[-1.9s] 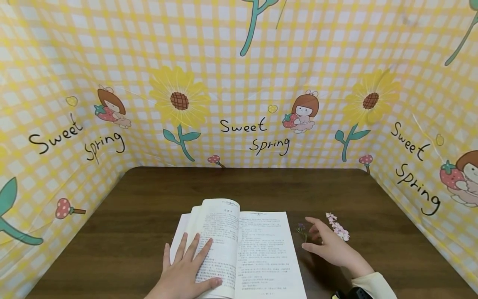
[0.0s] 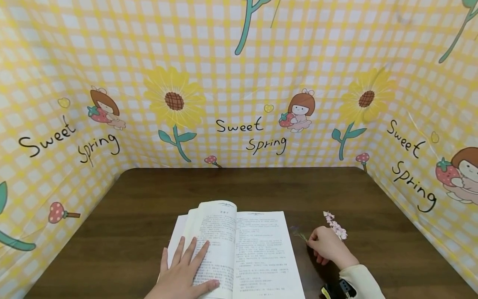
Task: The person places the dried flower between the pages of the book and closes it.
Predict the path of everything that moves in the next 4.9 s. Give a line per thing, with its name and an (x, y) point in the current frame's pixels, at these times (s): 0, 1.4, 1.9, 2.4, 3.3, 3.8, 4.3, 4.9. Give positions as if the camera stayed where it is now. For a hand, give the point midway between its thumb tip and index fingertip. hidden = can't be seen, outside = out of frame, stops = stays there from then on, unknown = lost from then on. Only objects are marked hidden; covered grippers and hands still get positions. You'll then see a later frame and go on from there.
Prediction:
small purple dried flower: (299, 233) (299, 237) (298, 231) (297, 221) (274, 224) (260, 235) (258, 245) (257, 248)
right hand: (300, 243) (299, 240) (296, 234) (294, 227) (271, 235) (258, 242) (256, 244) (265, 246)

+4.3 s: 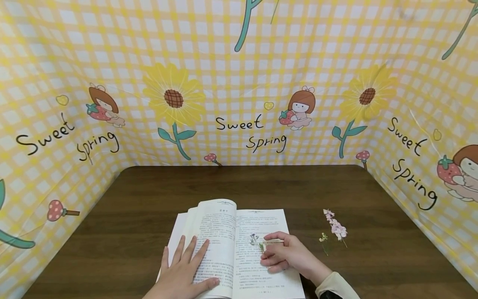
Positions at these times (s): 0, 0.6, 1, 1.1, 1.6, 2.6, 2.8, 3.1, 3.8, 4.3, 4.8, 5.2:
right hand: (256, 242) (265, 244) (277, 237) (281, 237) (302, 232) (318, 224) (318, 223) (320, 227) (321, 239) (317, 246) (319, 251) (320, 252)

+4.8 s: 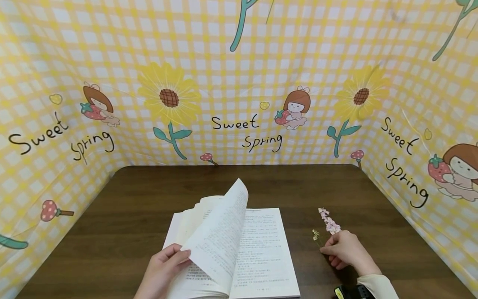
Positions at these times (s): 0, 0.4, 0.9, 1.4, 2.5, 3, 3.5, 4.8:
small yellow dried flower: (317, 238) (314, 240) (313, 239) (309, 231) (285, 229) (266, 234) (254, 243) (256, 245)
left hand: (184, 251) (179, 255) (174, 260) (170, 263) (165, 268) (164, 270) (164, 270) (171, 271)
right hand: (314, 249) (315, 250) (315, 250) (308, 242) (282, 242) (263, 248) (252, 252) (275, 240)

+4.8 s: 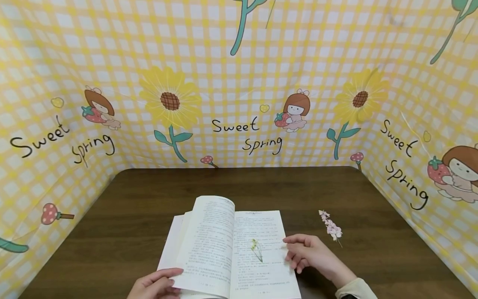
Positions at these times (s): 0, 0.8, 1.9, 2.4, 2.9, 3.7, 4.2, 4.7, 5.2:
right hand: (275, 242) (283, 251) (280, 247) (279, 246) (276, 246) (275, 234) (265, 239) (246, 258) (222, 282)

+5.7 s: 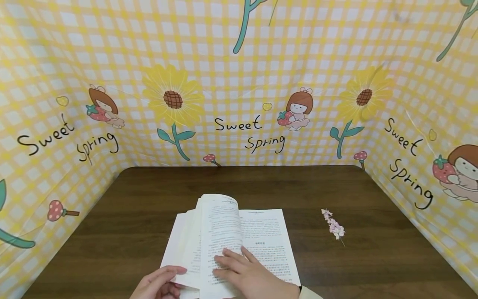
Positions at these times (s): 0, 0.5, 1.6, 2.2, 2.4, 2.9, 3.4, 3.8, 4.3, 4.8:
left hand: (176, 270) (170, 264) (195, 285) (190, 275) (189, 274) (187, 272) unknown
right hand: (211, 285) (203, 289) (204, 286) (233, 268) (248, 258) (288, 228) (319, 215) (330, 219) (333, 235) (334, 243)

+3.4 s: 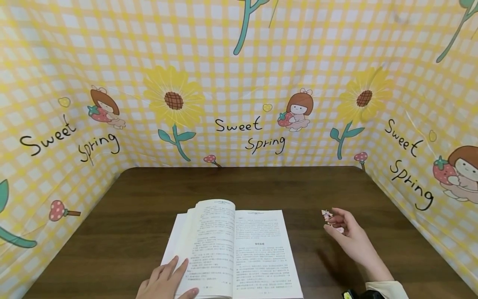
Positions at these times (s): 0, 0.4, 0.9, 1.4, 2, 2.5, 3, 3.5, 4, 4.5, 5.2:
pink dried flower sprig: (333, 223) (333, 223) (333, 226) (333, 226) (328, 228) (329, 227) (330, 229) (328, 230) (325, 232) (327, 233) (326, 219)
right hand: (319, 216) (330, 220) (333, 236) (334, 243) (335, 245) (336, 244) (337, 244) (335, 247) (334, 248) (336, 250) (324, 239)

